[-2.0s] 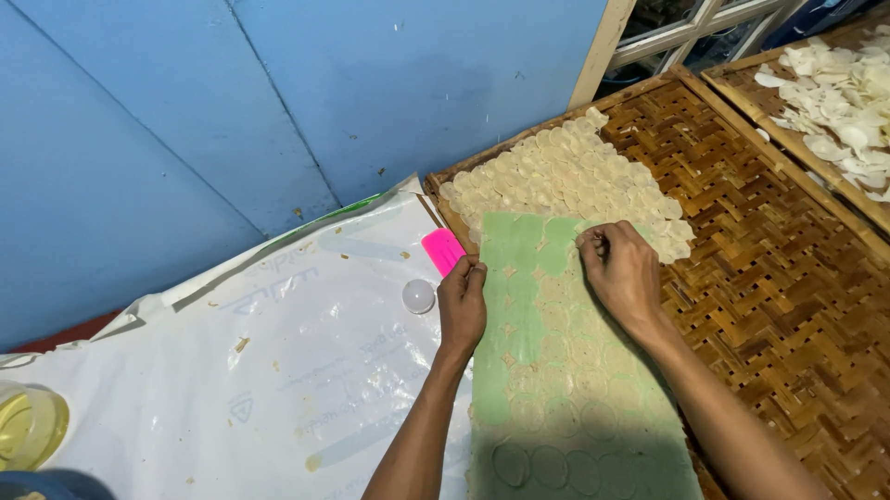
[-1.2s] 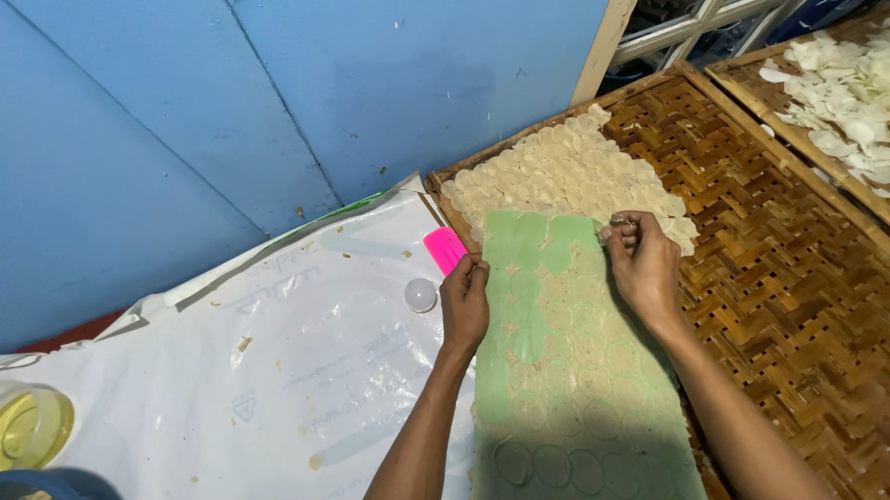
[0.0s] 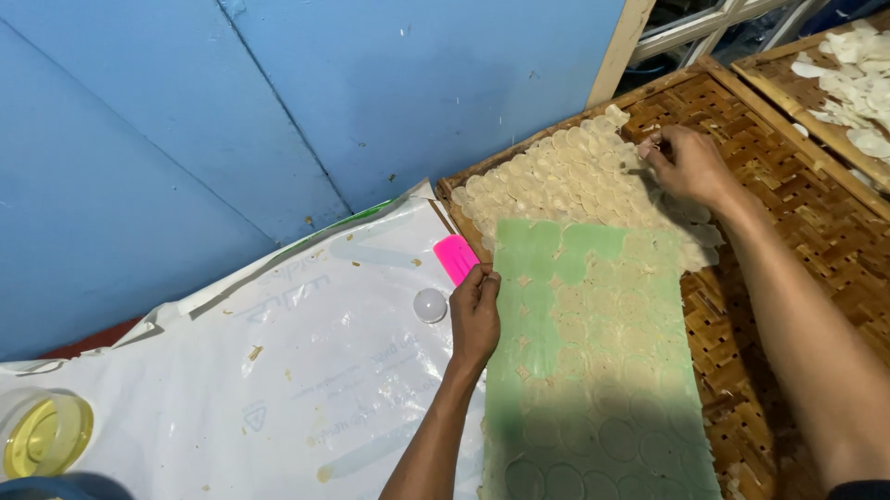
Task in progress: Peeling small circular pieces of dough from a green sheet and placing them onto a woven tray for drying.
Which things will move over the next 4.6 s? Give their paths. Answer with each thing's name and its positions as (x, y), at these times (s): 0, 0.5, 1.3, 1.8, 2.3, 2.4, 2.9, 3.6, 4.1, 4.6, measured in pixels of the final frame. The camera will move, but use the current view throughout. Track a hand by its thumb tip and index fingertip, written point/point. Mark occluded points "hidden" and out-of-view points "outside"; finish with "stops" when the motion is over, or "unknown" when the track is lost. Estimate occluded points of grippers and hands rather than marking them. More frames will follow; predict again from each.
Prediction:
green plastic sheet: (595, 364) (592, 342) (592, 343) (591, 348) (589, 369) (591, 369) (592, 372) (592, 372) (590, 366) (595, 354)
round dough piece: (636, 157) (621, 125) (625, 128) hidden hidden hidden hidden hidden hidden hidden
round dough piece: hidden hidden hidden hidden (641, 247) (641, 247) (633, 245) (633, 250) (638, 164) (627, 137)
right hand: (645, 152)/(650, 148) (622, 121)/(636, 111) (633, 125)/(635, 118) (650, 115)/(657, 103) (667, 247)/(665, 232) (661, 257)/(658, 242) (641, 246)/(649, 238) (650, 246)/(654, 237) (647, 159)/(645, 151) (639, 129)/(640, 121)

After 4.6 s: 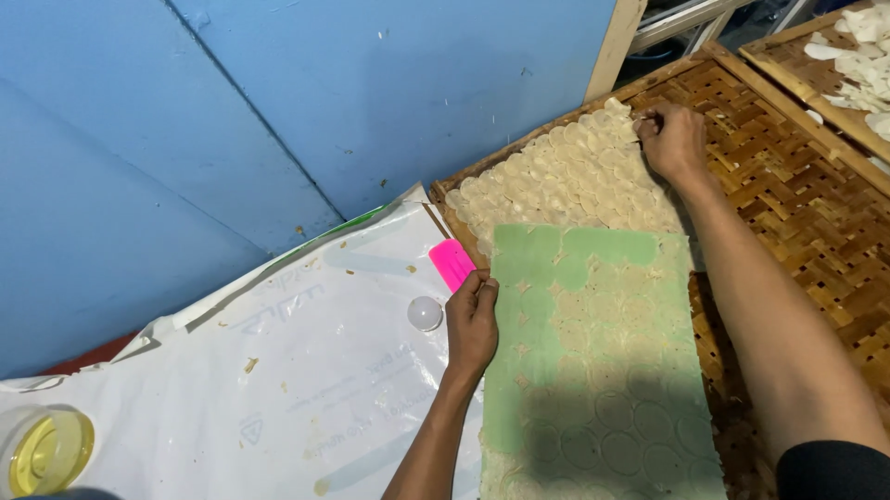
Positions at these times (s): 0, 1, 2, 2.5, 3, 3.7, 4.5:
green plastic sheet: (597, 365) (594, 384) (595, 381) (590, 382) (591, 372) (594, 364) (582, 373)
round dough piece: hidden (630, 281) (628, 278) (670, 224) (647, 151) (646, 139) hidden
right hand: (642, 124)/(643, 116) (645, 276)/(639, 258) (641, 286)/(645, 273) (682, 224)/(681, 212) (659, 147)/(660, 139) (652, 139)/(672, 109) outside

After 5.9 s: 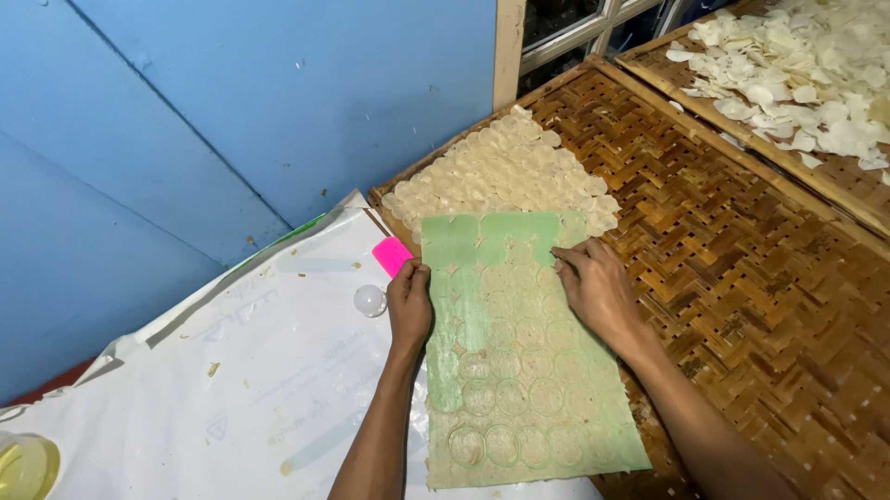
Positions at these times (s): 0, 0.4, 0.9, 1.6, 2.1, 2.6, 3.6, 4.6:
round dough piece: (523, 254) (521, 255) (516, 253) (516, 253) (517, 254) (514, 252) (518, 253) (556, 176)
right hand: (559, 267)/(556, 253) (531, 258)/(536, 253) (523, 261)/(535, 252) (518, 255)/(528, 242) (525, 256)/(525, 246) (520, 256)/(528, 244) (524, 254)/(527, 244) (562, 172)/(562, 164)

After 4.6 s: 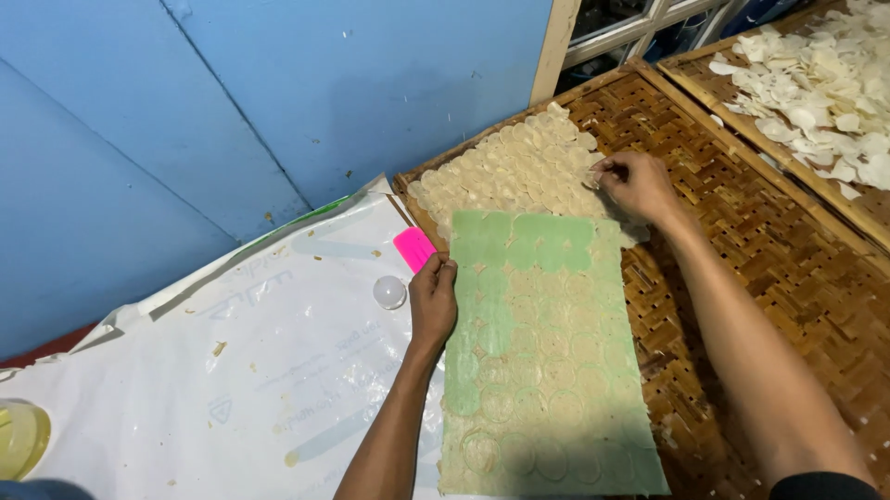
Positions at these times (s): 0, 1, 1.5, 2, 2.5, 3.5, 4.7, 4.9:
round dough piece: (591, 178) (603, 140) hidden hidden hidden hidden hidden hidden
round dough piece: hidden hidden (585, 289) (585, 289) (586, 294) (614, 163) stops
right hand: (598, 175)/(598, 166) (608, 137)/(611, 136) (594, 283)/(589, 273) (592, 294)/(590, 282) (597, 296)/(597, 285) (624, 157)/(623, 154) (571, 294)/(558, 274) (563, 294)/(557, 278)

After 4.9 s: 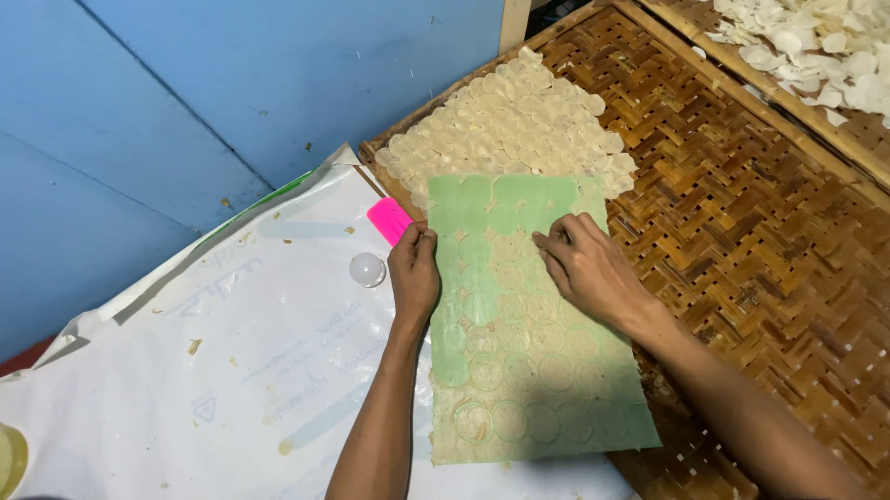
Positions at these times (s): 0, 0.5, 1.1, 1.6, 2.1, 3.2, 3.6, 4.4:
round dough piece: (537, 247) (535, 256) (608, 168) (607, 119) (608, 123) hidden hidden hidden
round dough piece: hidden hidden (511, 249) (511, 249) (511, 249) (506, 250) (535, 221) (622, 135)
right hand: (544, 254)/(537, 238) (545, 259)/(548, 252) (619, 166)/(622, 160) (608, 118)/(614, 115) (613, 117)/(616, 106) (508, 254)/(512, 245) (549, 225)/(546, 218) (628, 126)/(634, 124)

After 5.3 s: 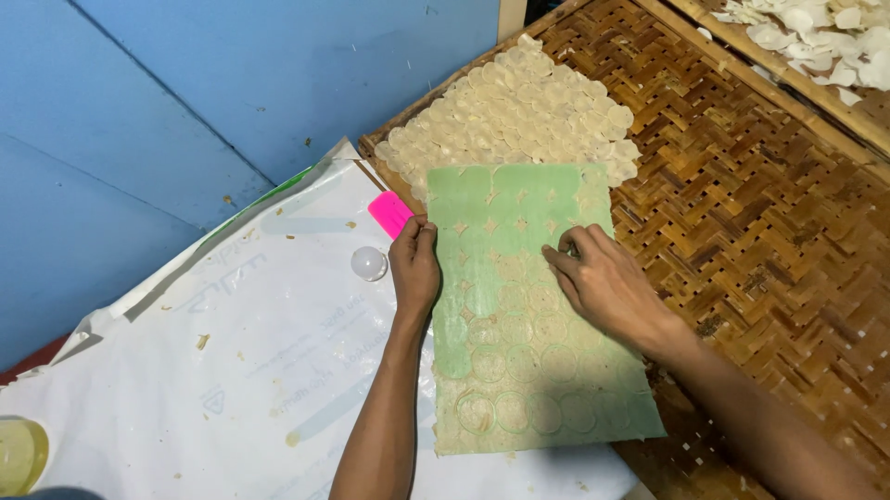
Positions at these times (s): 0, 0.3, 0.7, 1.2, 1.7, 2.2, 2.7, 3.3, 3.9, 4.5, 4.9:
round dough piece: (540, 267) (541, 265) (546, 272) (621, 165) (632, 128) hidden hidden hidden hidden hidden hidden
round dough piece: hidden hidden hidden hidden hidden hidden hidden (511, 267) (511, 267) (507, 266) (564, 216)
right hand: (551, 270)/(545, 253) (549, 272)/(552, 262) (560, 267)/(559, 260) (628, 161)/(631, 153) (639, 121)/(643, 116) (643, 153)/(651, 148) (674, 147)/(665, 140) (563, 230)/(567, 230) (537, 246)/(534, 234) (516, 271)/(520, 258) (579, 216)/(577, 207)

